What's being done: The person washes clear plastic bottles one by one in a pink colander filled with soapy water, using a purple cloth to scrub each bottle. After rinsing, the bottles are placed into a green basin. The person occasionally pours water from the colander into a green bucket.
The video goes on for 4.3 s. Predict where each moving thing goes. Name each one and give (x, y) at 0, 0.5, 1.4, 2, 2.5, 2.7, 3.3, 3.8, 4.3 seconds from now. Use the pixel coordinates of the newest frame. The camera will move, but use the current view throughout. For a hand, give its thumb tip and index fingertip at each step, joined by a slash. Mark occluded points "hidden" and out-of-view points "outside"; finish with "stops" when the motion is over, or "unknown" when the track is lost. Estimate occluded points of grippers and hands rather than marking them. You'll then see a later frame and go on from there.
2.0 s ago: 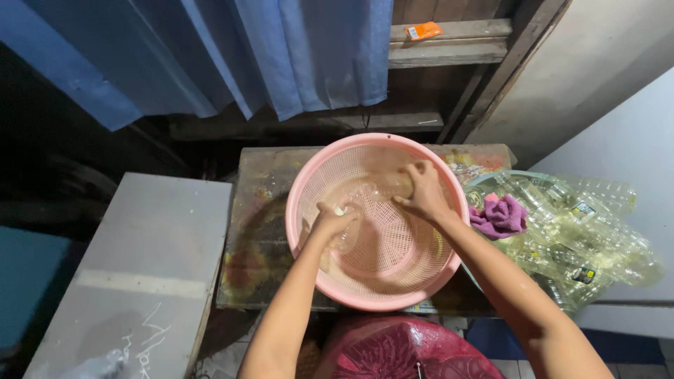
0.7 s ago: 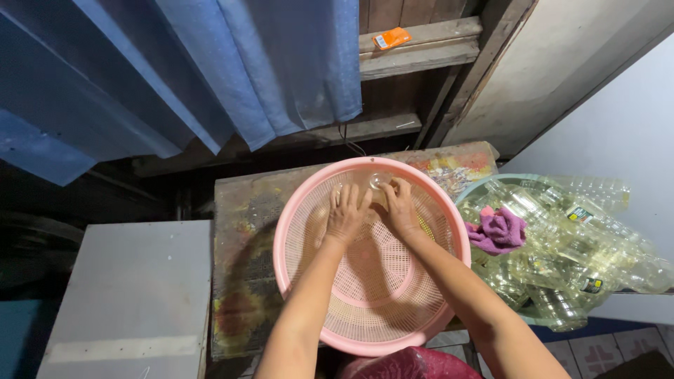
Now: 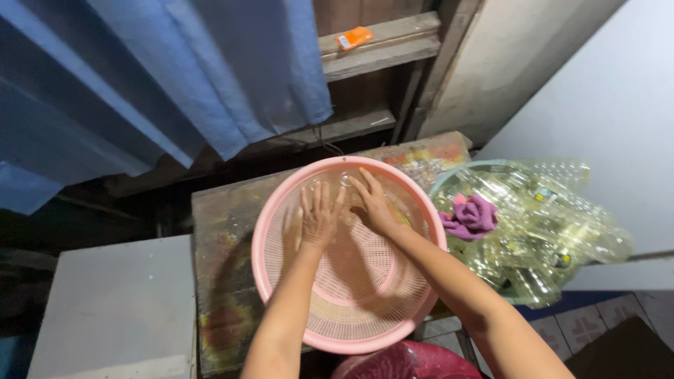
purple cloth: (471, 217) (488, 216) (272, 222) (407, 207) (294, 177) (361, 160) (492, 217) (472, 225) (472, 225)
pink colander: (349, 255) (349, 255) (359, 250) (359, 251) (362, 252) (361, 252) (349, 251) stops
clear plastic bottle: (319, 205) (321, 204) (327, 203) (327, 203) (327, 203) (327, 203) (338, 229) (338, 229) (315, 224)
clear plastic bottle: (353, 194) (344, 255) (344, 255) (344, 255) (344, 255) (344, 255) (344, 255) (344, 255) (360, 240)
left hand: (334, 215)/(345, 183) (344, 210)/(339, 181) (241, 200)/(270, 202) (273, 218)/(272, 207) (273, 215)/(273, 206) (275, 216)/(275, 206) (325, 238)/(320, 215) (338, 260)/(317, 226) (335, 225)/(310, 208)
right hand: (348, 208)/(345, 171) (443, 198)/(443, 193) (282, 210)/(278, 194) (410, 212)/(402, 200) (310, 193)/(295, 191) (363, 176)/(355, 160) (498, 218)/(494, 202) (424, 246)/(419, 221) (375, 259)/(356, 228)

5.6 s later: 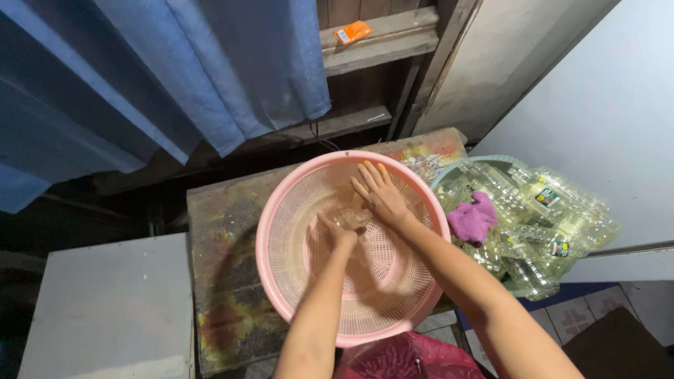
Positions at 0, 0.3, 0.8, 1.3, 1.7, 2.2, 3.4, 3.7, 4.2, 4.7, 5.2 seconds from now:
clear plastic bottle: (342, 211) (337, 208) (349, 194) (338, 192) (342, 193) (346, 191) (327, 196) (314, 201) (332, 216) hidden hidden
clear plastic bottle: (563, 206) (563, 206) (563, 206) (554, 205) (520, 199) (396, 205) hidden hidden hidden hidden hidden
clear plastic bottle: hidden hidden hidden hidden hidden hidden hidden (502, 233) (511, 238) (455, 201) (346, 219)
clear plastic bottle: hidden hidden hidden hidden hidden hidden hidden hidden (500, 196) (500, 196) (475, 186)
left hand: (363, 231)/(317, 214) (355, 222)/(320, 198) (359, 212)/(316, 188) (354, 209)/(313, 187) (353, 209)/(319, 186) (369, 216)/(321, 186) (350, 209)/(317, 184) (337, 206)/(288, 184) (425, 221)/(417, 199) (462, 235)/(447, 202) (361, 223)/(320, 202)
right hand: (360, 205)/(346, 174) (363, 208)/(350, 175) (375, 209)/(362, 175) (555, 236)/(595, 198) (535, 216)/(554, 176) (388, 223)/(384, 189) (423, 243)/(423, 205) (497, 212)/(511, 190) (516, 258)/(527, 220) (488, 223)/(456, 213) (476, 212)/(493, 174)

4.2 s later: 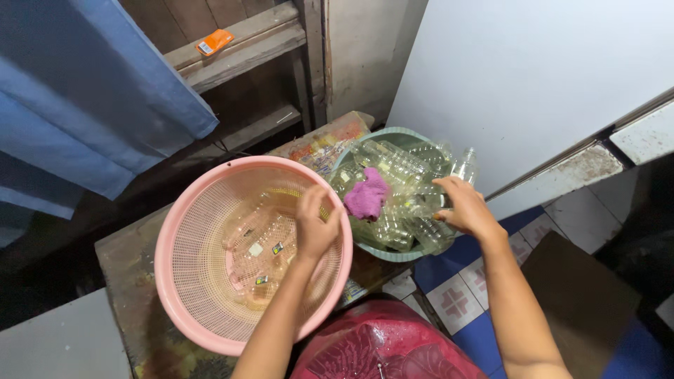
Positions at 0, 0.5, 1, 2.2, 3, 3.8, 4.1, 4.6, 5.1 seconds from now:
clear plastic bottle: (423, 200) (356, 182) (270, 225) hidden hidden hidden hidden hidden hidden
clear plastic bottle: (400, 165) (400, 165) (385, 160) (262, 230) hidden hidden hidden hidden hidden
clear plastic bottle: (430, 234) (430, 234) (430, 234) (424, 222) (388, 226) (285, 241) hidden hidden hidden
clear plastic bottle: (461, 174) (461, 174) (461, 174) (461, 174) (461, 174) (443, 199) (440, 195) (404, 199) (332, 208)
left hand: (342, 207)/(328, 188) (369, 211)/(354, 184) (285, 225)/(239, 216) (284, 233)/(235, 226) (383, 234)/(371, 210) (302, 229)/(277, 209) (389, 239)/(372, 202) (395, 258)/(384, 203) (318, 251)/(308, 204)
right hand: (433, 216)/(433, 180) (388, 194)/(364, 192) (393, 184)/(400, 145) (409, 224)/(411, 191) (415, 213)/(394, 198) (433, 201)/(472, 167) (442, 217)/(462, 164) (433, 252)/(427, 199) (330, 283)/(359, 205)

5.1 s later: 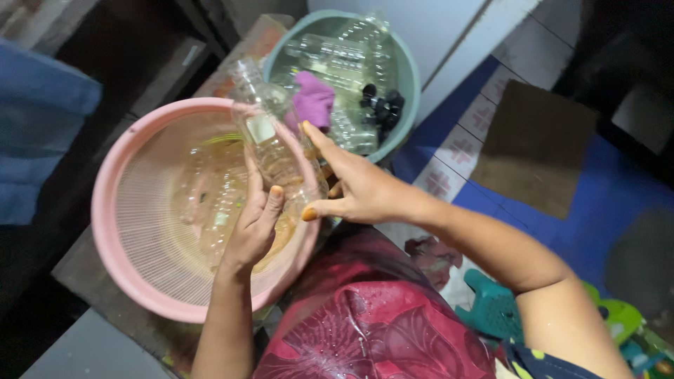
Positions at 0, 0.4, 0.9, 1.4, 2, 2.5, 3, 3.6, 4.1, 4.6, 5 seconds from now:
purple cloth: (312, 102) (312, 102) (322, 94) (390, 97) stops
clear plastic bottle: (272, 135) (222, 209) hidden hidden hidden hidden hidden hidden hidden hidden hidden
clear plastic bottle: hidden (352, 130) (352, 130) (336, 109) (312, 93) (202, 203) hidden hidden hidden hidden hidden
clear plastic bottle: hidden hidden hidden (334, 52) (334, 52) (329, 54) (323, 66) (234, 161) hidden hidden hidden
clear plastic bottle: hidden hidden hidden hidden hidden hidden hidden (307, 103) (297, 101) (302, 85) (208, 191)
left hand: (282, 188)/(252, 143) (206, 209)/(190, 187) (258, 200)/(233, 183) (284, 192)/(260, 179) (298, 171)/(290, 146) (229, 212)/(194, 205) (287, 166)/(270, 155) (256, 169)/(215, 167) (257, 188)/(209, 194) (305, 164)/(271, 147) (222, 185)/(206, 207)
right hand: (307, 215)/(303, 119) (283, 229)/(266, 178) (339, 92)/(337, 73) (343, 130)/(353, 90) (345, 94)/(341, 68) (314, 99)/(311, 62) (352, 59)/(338, 63) (326, 141)/(313, 139) (295, 99)/(253, 90) (353, 79)/(326, 45) (325, 125)/(308, 94)

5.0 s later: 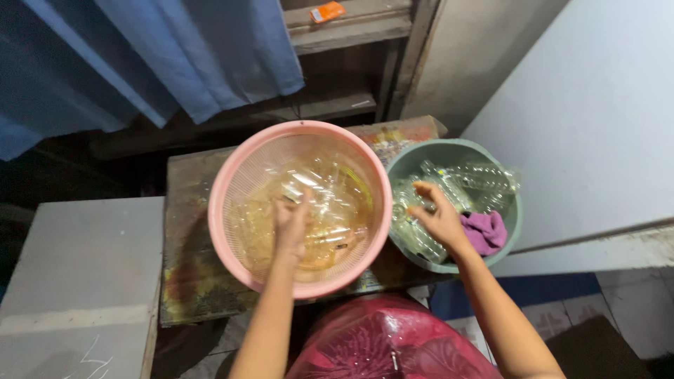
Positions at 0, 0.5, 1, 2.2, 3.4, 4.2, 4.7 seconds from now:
clear plastic bottle: (300, 187) (280, 167) (280, 167) (280, 167) hidden hidden hidden
clear plastic bottle: (421, 205) (425, 198) (431, 185) (281, 208) hidden hidden hidden
left hand: (309, 192)/(284, 196) (309, 207)/(290, 194) (320, 215)/(311, 205) (299, 218)/(286, 208) (344, 262)/(357, 245) (311, 268)/(321, 246) (345, 278)/(349, 250)
right hand: (410, 213)/(416, 183) (422, 197)/(419, 176) (435, 199)/(457, 173) (420, 205)/(419, 200) (343, 249)/(315, 228) (350, 236)/(344, 225) (340, 246)/(337, 212)

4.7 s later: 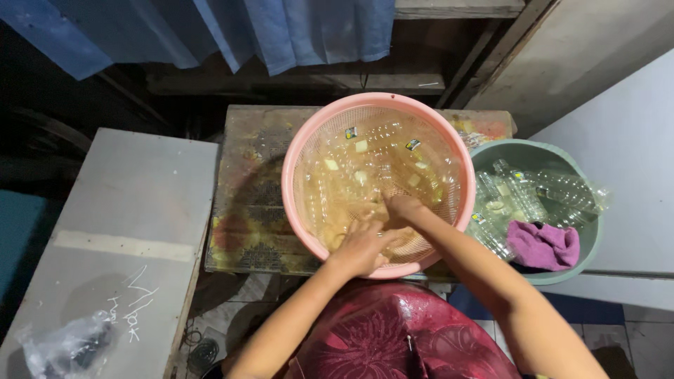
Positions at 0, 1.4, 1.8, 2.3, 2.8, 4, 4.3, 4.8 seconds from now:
clear plastic bottle: hidden (412, 175) (403, 177) (391, 172) (445, 142) (405, 156) (400, 150) (398, 155)
left hand: (386, 261)/(396, 235) (365, 197)/(374, 185) (351, 199)/(351, 160) (346, 208)/(346, 168) (354, 212)/(362, 175) (390, 197)/(376, 161) (417, 222)/(427, 189) (404, 194)/(411, 182)
right hand: (383, 228)/(385, 194) (404, 218)/(394, 202) (397, 199)/(391, 182) (361, 192)/(371, 166) (436, 183)/(428, 151) (406, 158)/(389, 144) (402, 162)/(394, 128) (391, 168)/(393, 124)

